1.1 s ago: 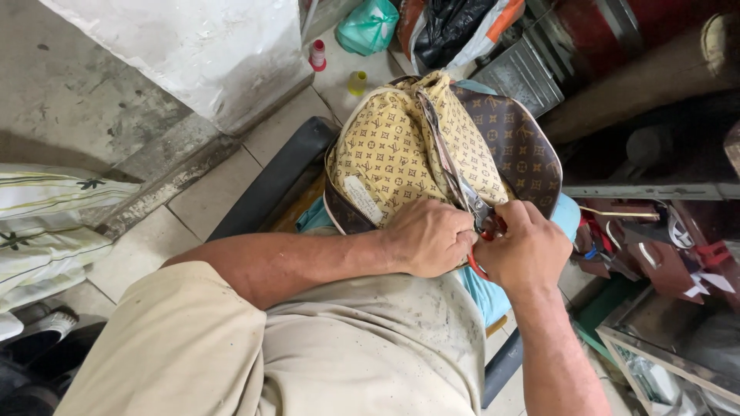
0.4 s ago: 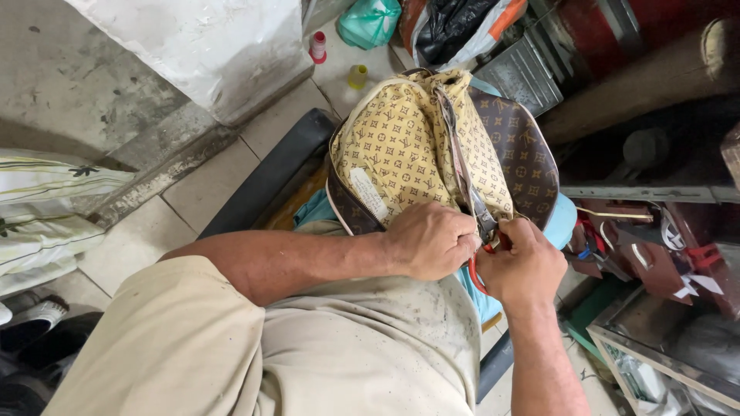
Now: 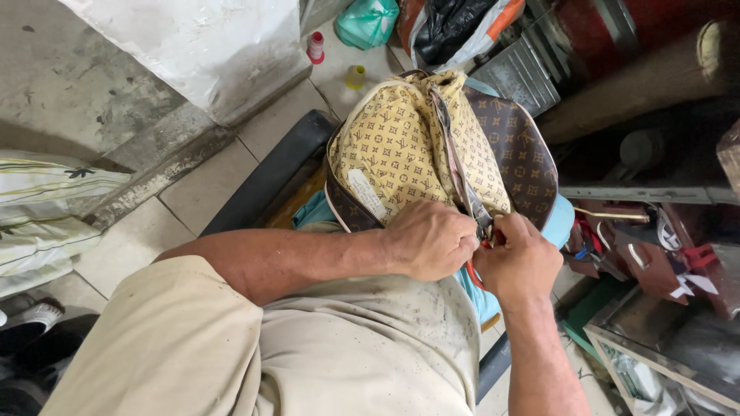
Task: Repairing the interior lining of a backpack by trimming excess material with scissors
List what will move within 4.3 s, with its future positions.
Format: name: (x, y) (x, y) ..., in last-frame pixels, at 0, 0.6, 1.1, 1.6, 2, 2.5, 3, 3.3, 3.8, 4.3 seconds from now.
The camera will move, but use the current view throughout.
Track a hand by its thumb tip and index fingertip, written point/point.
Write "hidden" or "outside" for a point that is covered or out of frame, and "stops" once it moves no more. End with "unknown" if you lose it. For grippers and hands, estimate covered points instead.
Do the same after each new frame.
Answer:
red-handled scissors: (484, 240) (484, 224) (493, 232) (499, 231) (510, 228) hidden hidden hidden hidden (515, 215)
left hand: (468, 233)/(451, 250) (467, 238)/(452, 252) (473, 243)/(454, 258) (484, 247)/(465, 262) (495, 251)/(479, 258) (502, 254)/(485, 261) (496, 256)/(483, 263) (493, 257)/(473, 263) (489, 253)/(470, 262) (489, 261)/(473, 266)
right hand: (487, 244)/(496, 230) (496, 229)/(491, 215) (502, 242)/(498, 220) (511, 230)/(505, 218) (508, 217)/(512, 213) (495, 231)/(505, 223) (498, 234)/(506, 234) (504, 222)/(507, 221) (517, 221)/(512, 207) (520, 215)/(513, 198)

